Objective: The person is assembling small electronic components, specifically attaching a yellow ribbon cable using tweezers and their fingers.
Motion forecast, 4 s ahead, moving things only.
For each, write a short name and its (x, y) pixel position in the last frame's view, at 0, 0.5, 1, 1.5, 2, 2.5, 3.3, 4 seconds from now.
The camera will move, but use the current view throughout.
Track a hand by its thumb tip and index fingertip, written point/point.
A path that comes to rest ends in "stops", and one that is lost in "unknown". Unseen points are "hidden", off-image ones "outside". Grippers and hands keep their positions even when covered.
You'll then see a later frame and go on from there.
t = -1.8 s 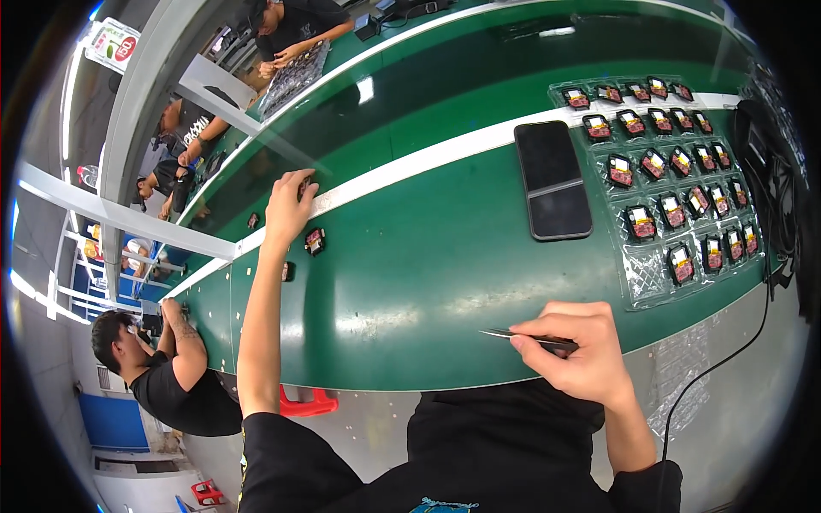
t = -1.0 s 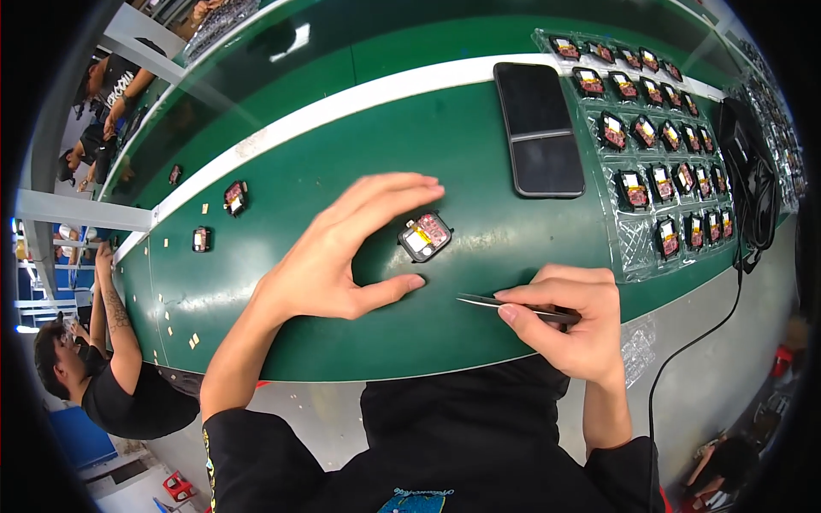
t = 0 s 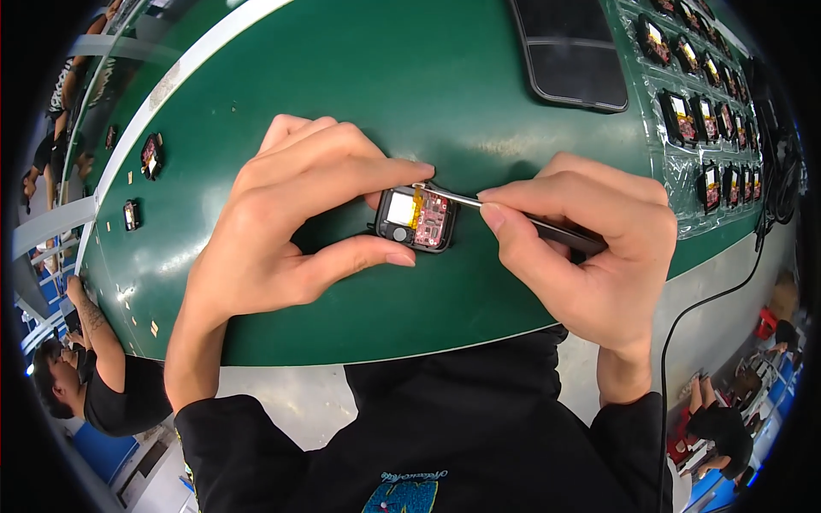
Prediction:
metal tweezers: (507, 214) (492, 214) (506, 223) (505, 231) (489, 254) (494, 319) (498, 289) (522, 276)
black watch case with red circuit board: (416, 218) (416, 213) (405, 224) (405, 230) (401, 224) (612, 157) (685, 190) (685, 190)
black watch case with red circuit board: (112, 136) (112, 136) (112, 136) (112, 136) (112, 136) (112, 136) (145, 91) (382, 187)
left hand: (403, 279)/(410, 175) (404, 277)/(398, 171) (387, 296)/(396, 177) (389, 292)/(396, 191) (386, 272)/(391, 180) (573, 199)/(619, 118) (152, 94)/(143, 84) (366, 243)/(358, 124)
right hand: (501, 215)/(495, 203) (501, 219)/(493, 193) (508, 223)/(495, 207) (501, 228)/(487, 212) (508, 262)/(512, 255) (479, 336)/(476, 326) (487, 294)/(479, 283) (513, 276)/(504, 259)

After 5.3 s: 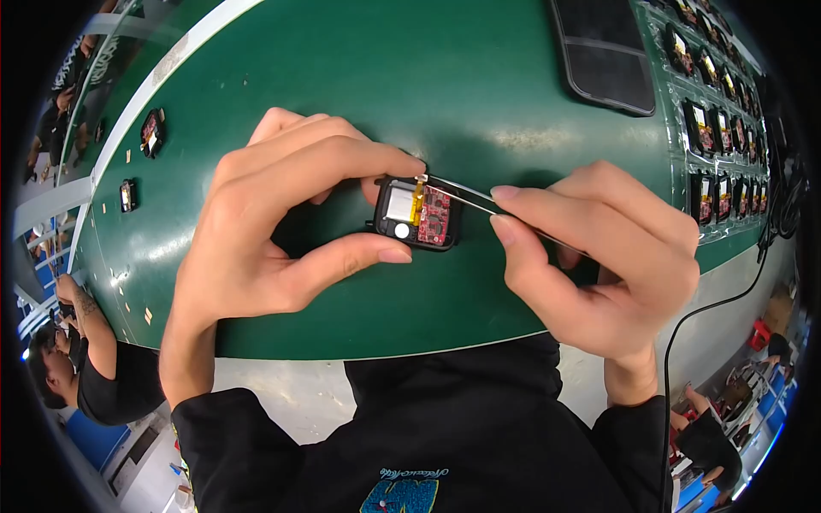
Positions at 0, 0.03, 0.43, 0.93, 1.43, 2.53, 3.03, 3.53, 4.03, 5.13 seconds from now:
metal tweezers: (503, 212) (503, 212) (502, 217) (509, 226) (514, 226) (534, 228) (537, 228) (539, 225) (539, 225) (511, 208)
black watch case with red circuit board: (417, 214) (417, 215) (409, 219) (404, 227) (403, 227) (409, 221) (459, 115) (465, 25) stops
black watch case with red circuit board: (99, 130) (99, 130) (99, 130) (99, 130) (99, 130) (99, 130) (99, 130) (128, 78) (354, 169) (405, 201)
left hand: (399, 276)/(396, 169) (398, 276)/(395, 170) (387, 287)/(391, 174) (386, 291)/(387, 177) (379, 283)/(388, 188) (377, 262)/(401, 180) (435, 149)/(463, 80) (146, 71)/(130, 74) (369, 197)/(424, 109) (392, 257)/(400, 155)
right hand: (520, 218)/(513, 195) (518, 217)/(511, 192) (517, 219)/(509, 198) (511, 224)/(498, 210) (511, 222)/(499, 209) (530, 227)/(527, 206) (522, 228)/(521, 208) (521, 215)/(521, 200) (523, 216)/(521, 200) (503, 209)/(497, 196)

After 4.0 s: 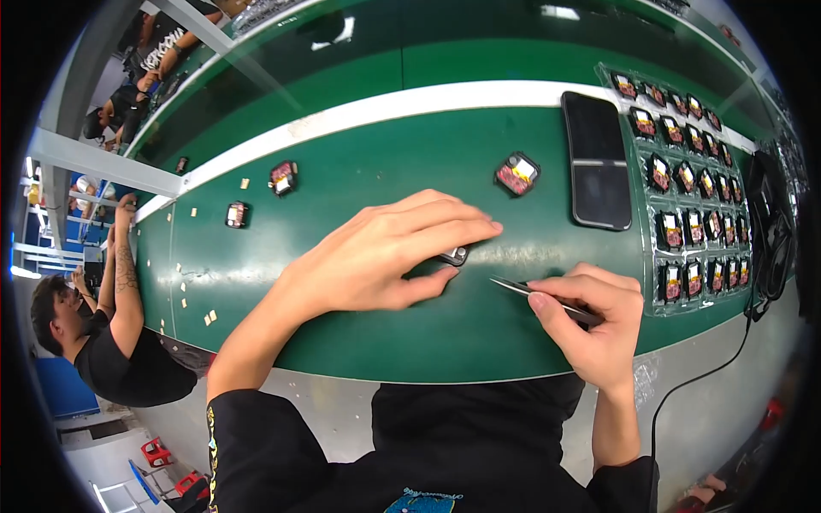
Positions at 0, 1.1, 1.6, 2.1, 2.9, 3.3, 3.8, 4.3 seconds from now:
metal tweezers: (546, 300) (530, 290) (527, 291) (515, 290) (521, 302) (518, 302) (513, 303) (512, 306)
black watch case with red circuit board: (450, 254) (469, 280) (470, 280) (466, 284) (461, 297) stops
left hand: (443, 275)/(488, 227) (452, 316)/(469, 252) (454, 321)/(467, 252) (450, 324)/(461, 251) (444, 343)/(458, 272) stops
right hand: (537, 295)/(537, 285) (526, 290)/(523, 282) (530, 291)/(529, 277) (523, 292)/(516, 278) (523, 304)/(514, 291) (524, 302)/(514, 291) (520, 303)/(511, 294) (520, 305)/(511, 297)

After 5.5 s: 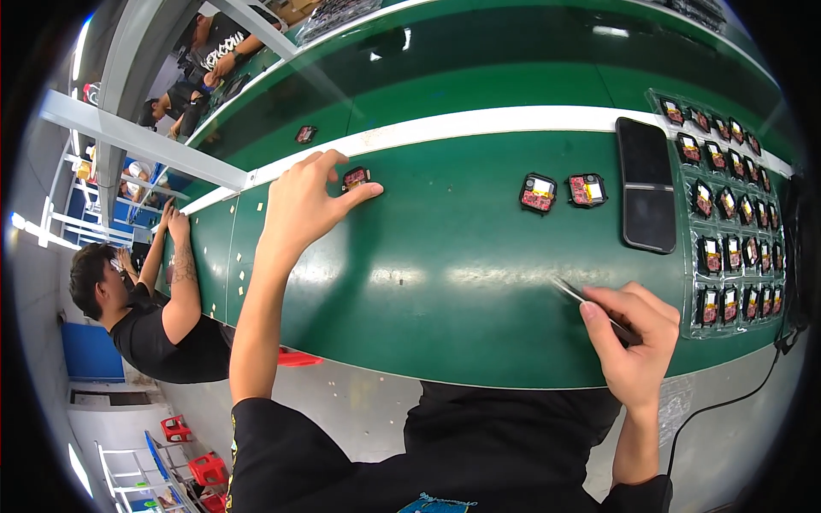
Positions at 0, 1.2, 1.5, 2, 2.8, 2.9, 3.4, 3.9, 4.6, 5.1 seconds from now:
metal tweezers: (595, 309) (571, 314) (565, 314) (565, 312) (557, 311) (558, 312) (554, 314) (553, 315) (548, 322) (566, 314)
black watch case with red circuit board: (357, 181) (514, 302) (512, 302) (512, 301) (508, 301) (509, 301) (507, 304) (506, 306) (506, 308) (509, 297)
left hand: (379, 190)/(350, 166) (493, 338)/(510, 279) (492, 342)/(506, 277) (490, 345)/(509, 275) (487, 344)/(497, 275) (487, 346)/(498, 277) (488, 347)/(497, 280) (487, 347)/(497, 287) (482, 346)/(495, 287) (482, 323)/(497, 277)
right hand: (587, 304)/(589, 289) (573, 319)/(569, 306) (566, 317)/(562, 306) (565, 315)/(560, 302) (565, 316)/(556, 299) (565, 318)/(556, 301) (563, 320)/(551, 304) (564, 320)/(550, 306) (564, 325)/(552, 311) (569, 320)/(571, 300)

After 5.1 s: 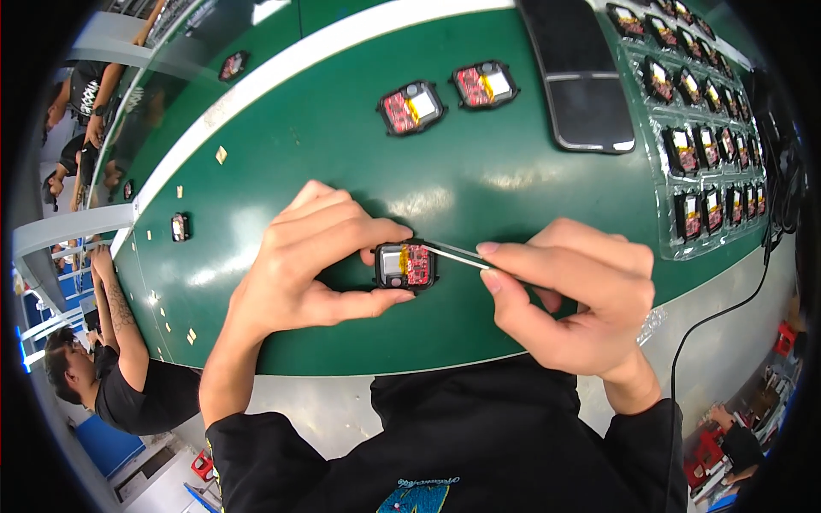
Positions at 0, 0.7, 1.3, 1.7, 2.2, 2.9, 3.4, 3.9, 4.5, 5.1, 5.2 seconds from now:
metal tweezers: (494, 267) (513, 254) (500, 259) (599, 246) hidden (502, 247) (487, 252) (474, 246) (479, 253) (476, 260) (475, 261)
black watch case with red circuit board: (404, 264) (391, 57) stops
black watch case with red circuit board: (232, 65) (252, 76) (276, 90) (370, 248) (396, 246) (413, 252) (407, 253) (407, 246) (396, 258) (396, 265) (394, 266)
left hand: (394, 290)/(392, 233) (314, 45)/(295, 17) (310, 114)/(287, 77) (385, 284)/(390, 221) (412, 272)/(423, 212) (418, 292)/(417, 217) (409, 300)/(402, 218) (405, 296)/(392, 212) (385, 323)/(389, 222) (388, 323)/(391, 233) (388, 322)/(389, 233)
right hand: (501, 271)/(495, 248) (499, 255)/(497, 234) (482, 257)/(485, 243) (573, 242)/(579, 195) unknown

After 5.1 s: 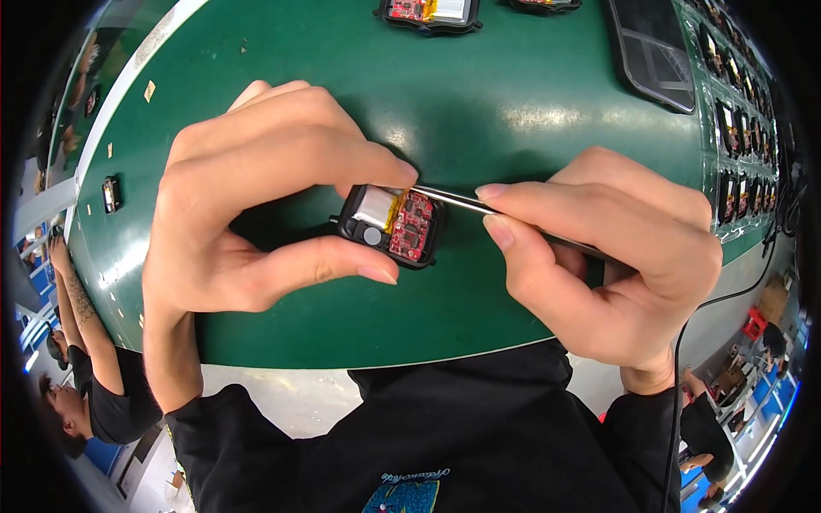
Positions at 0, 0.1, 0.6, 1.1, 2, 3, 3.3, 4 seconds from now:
metal tweezers: (507, 217) (506, 219) (498, 220) (530, 225) (540, 222) (556, 217) (523, 234) (493, 221)
black watch case with red circuit board: (391, 224) (389, 226) (395, 224) (378, 211) (306, 8) stops
black watch case with red circuit board: (92, 100) (92, 100) (92, 100) (92, 100) (119, 65) (383, 197) (400, 225) (395, 224)
left hand: (374, 305)/(377, 171) (374, 304)/(375, 172) (380, 299)/(382, 170) (378, 246)/(386, 165) (132, 49)/(120, 54) (359, 252)/(363, 154) (388, 291)/(382, 177) (390, 300)/(368, 169)
right hand: (518, 218)/(493, 192) (521, 220)/(497, 194) (518, 224)/(495, 206) (529, 229)/(528, 200) (519, 216)/(523, 188) (541, 213)/(546, 181) (525, 235)/(523, 221) (515, 226)/(502, 198)

